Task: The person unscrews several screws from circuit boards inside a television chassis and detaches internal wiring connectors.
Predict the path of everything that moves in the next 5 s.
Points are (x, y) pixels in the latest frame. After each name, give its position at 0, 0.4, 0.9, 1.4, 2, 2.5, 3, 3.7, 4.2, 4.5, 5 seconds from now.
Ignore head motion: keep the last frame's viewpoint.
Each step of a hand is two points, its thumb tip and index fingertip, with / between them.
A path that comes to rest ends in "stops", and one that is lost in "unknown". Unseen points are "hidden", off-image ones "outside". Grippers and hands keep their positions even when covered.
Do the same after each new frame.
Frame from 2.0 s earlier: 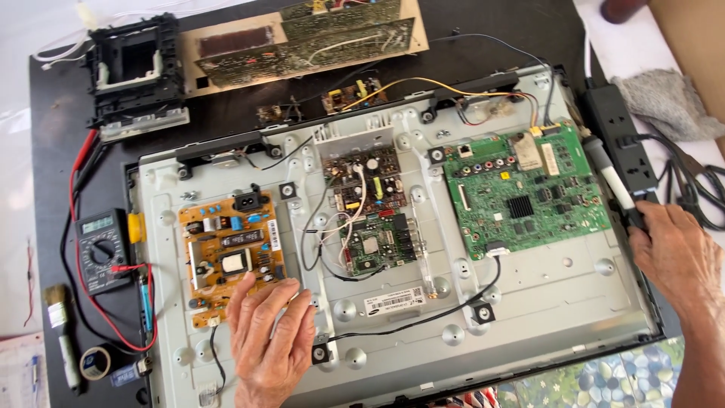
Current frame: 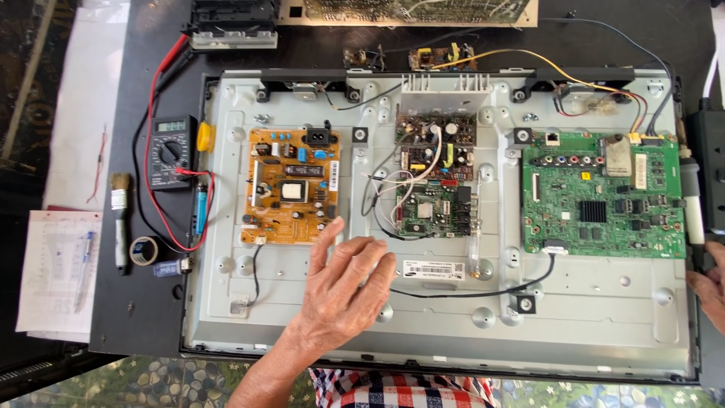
clear-handled screwdriver with brass cap: (475, 254) (475, 254) (475, 254) (478, 253) (612, 259) (562, 220) (506, 233) (532, 233) (473, 121) (440, 128) (440, 130)
left hand: (393, 262)/(391, 261) (389, 264)/(388, 247) (394, 246)/(383, 220) (393, 249)/(390, 236) (398, 255)/(397, 246) (404, 255)/(400, 249) (387, 251)/(404, 252) (393, 253)/(402, 252) (411, 268)/(400, 247) (412, 258)/(399, 248) (411, 251)/(401, 251)
right hand: (684, 271)/(699, 243) outside (593, 234)/(595, 226) (494, 273)/(477, 273) (586, 246)/(589, 234) (542, 224)/(563, 204) (492, 239)/(500, 224) (517, 235)/(529, 218) (467, 131)/(478, 99) (442, 144)/(451, 122) (444, 137)/(453, 124)

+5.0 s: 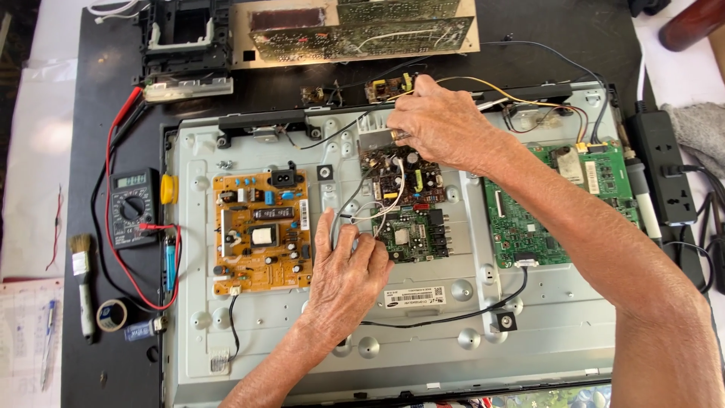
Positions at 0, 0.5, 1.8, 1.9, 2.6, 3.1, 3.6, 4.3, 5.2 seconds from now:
clear-handled screwdriver with brass cap: (398, 135) (417, 111) (296, 229) (285, 230) (273, 228) (274, 230) (203, 243) (257, 218) (256, 210)
left hand: (383, 249)/(374, 250) (383, 265)/(389, 264) (201, 229)/(209, 218) (199, 218)/(215, 208) (224, 214)/(230, 217) (229, 215)/(234, 215) (232, 226)/(222, 238) (226, 220)/(228, 224) (227, 221)/(230, 230)
right hand: (402, 141)/(407, 129) (431, 115)/(417, 112) (282, 246)/(274, 225) (271, 242)/(260, 223) (264, 240)/(254, 225) (262, 237)/(255, 223) (173, 255)/(162, 231) (243, 229)/(246, 216) (242, 219)/(250, 210)

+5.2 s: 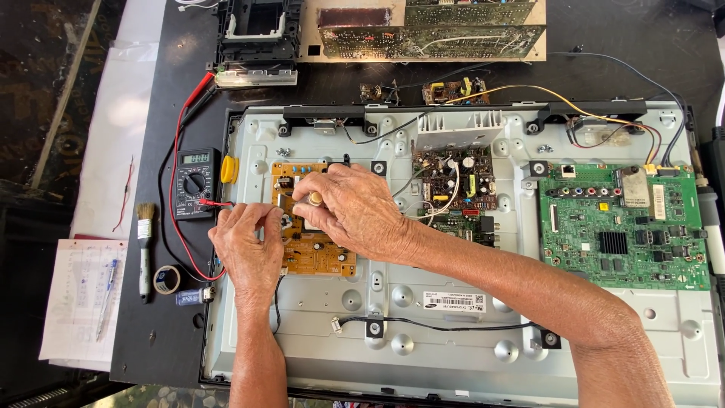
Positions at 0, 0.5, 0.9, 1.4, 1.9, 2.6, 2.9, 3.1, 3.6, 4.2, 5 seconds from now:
clear-handled screwdriver with brass cap: (309, 199) (312, 188) (308, 190) (452, 144) (501, 72) (442, 46) (454, 81) (462, 104) (483, 164) (477, 189) (463, 214)
left hand: (278, 206)/(279, 215) (277, 211)/(279, 219) (274, 212)/(274, 218) (274, 221)/(272, 223) (268, 220)/(267, 219) (270, 221)/(266, 218) (267, 221)/(265, 220) (265, 220)/(264, 217) (412, 226)/(394, 176) (484, 207)/(468, 187) (465, 226)/(450, 190)
right hand: (297, 207)/(304, 199) (302, 188)/(303, 191) (298, 194)/(307, 194) (434, 156)/(430, 152) (500, 72)/(513, 85) (449, 45)/(450, 56) (488, 17)/(479, 38) (494, 87)/(488, 114) (465, 174)/(473, 161) (469, 197)/(486, 182) (447, 203)/(474, 199)

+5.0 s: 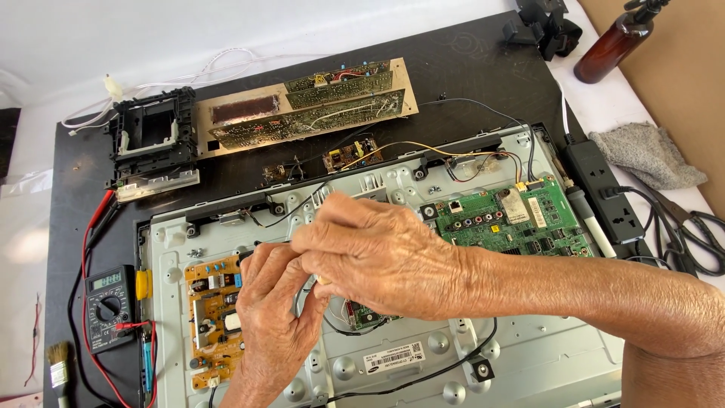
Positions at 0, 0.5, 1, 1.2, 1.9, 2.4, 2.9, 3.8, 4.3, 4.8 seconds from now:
clear-handled screwdriver with brass cap: (318, 279) hidden hidden hidden (367, 235) (355, 224) (347, 143) (364, 62) (352, 59) (356, 97)
left hand: (334, 285)/(324, 252) (324, 296)/(312, 267) (314, 297)/(321, 272) (311, 300)/(319, 272) (337, 295)/(324, 271) (338, 299)/(332, 282) (335, 300)/(331, 285) (329, 305)/(326, 292) (327, 303)/(324, 291) (325, 296)/(322, 283)
right hand: (303, 273)/(324, 264) (315, 281)/(318, 295) (319, 302)/(330, 306) (324, 310)/(330, 312) (351, 242)/(343, 232) (347, 222)/(337, 215) (341, 148)/(334, 141) (304, 80)/(300, 75) (301, 95)/(288, 100) (314, 111)/(291, 128)

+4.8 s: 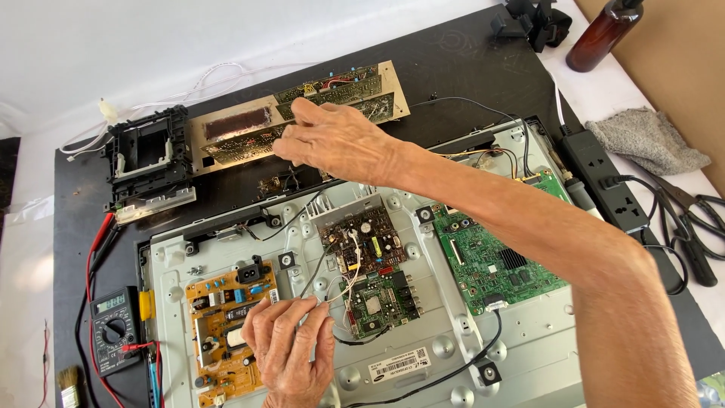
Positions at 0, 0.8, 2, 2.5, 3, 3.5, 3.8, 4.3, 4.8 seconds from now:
clear-handled screwdriver with brass cap: (354, 116) (371, 241) hidden hidden hidden hidden hidden (377, 289) (449, 255)
left hand: (332, 319)/(328, 305) (266, 272)/(254, 256) (247, 308)/(244, 280) (245, 343)/(246, 316) unknown
right hand: (312, 130)/(290, 149) (358, 258)/(342, 237) (353, 209)/(346, 202) (317, 179)/(303, 184) (334, 237)/(347, 225) (365, 261)/(392, 244) (399, 289)/(411, 264) (377, 295)/(396, 292) (432, 271)/(426, 247)

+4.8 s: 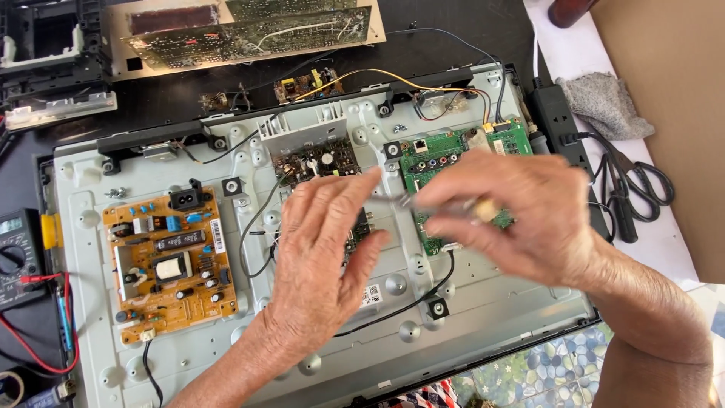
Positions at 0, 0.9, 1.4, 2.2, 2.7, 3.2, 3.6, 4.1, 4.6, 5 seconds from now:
clear-handled screwdriver with brass cap: (455, 207) (591, 126) (546, 106) (512, 91) (503, 103) (506, 107) (503, 112) (508, 114) stops
left hand: (389, 231)/(371, 172) (403, 259)/(404, 229) (392, 300)/(391, 268) (392, 311)/(388, 291) (397, 305)/(390, 287) (386, 298)/(383, 282) (386, 295)/(383, 282) (389, 291)/(386, 279) (415, 281)/(411, 275) (406, 274)/(402, 275)
right hand: (434, 224)/(428, 196) (577, 105)/(576, 109) (530, 104)/(530, 110) (491, 92)/(503, 98) (478, 108)/(500, 110) (495, 115)/(502, 124) (485, 118)/(501, 127) (487, 120)/(506, 134) (487, 121)/(514, 141) (491, 121)/(519, 140)

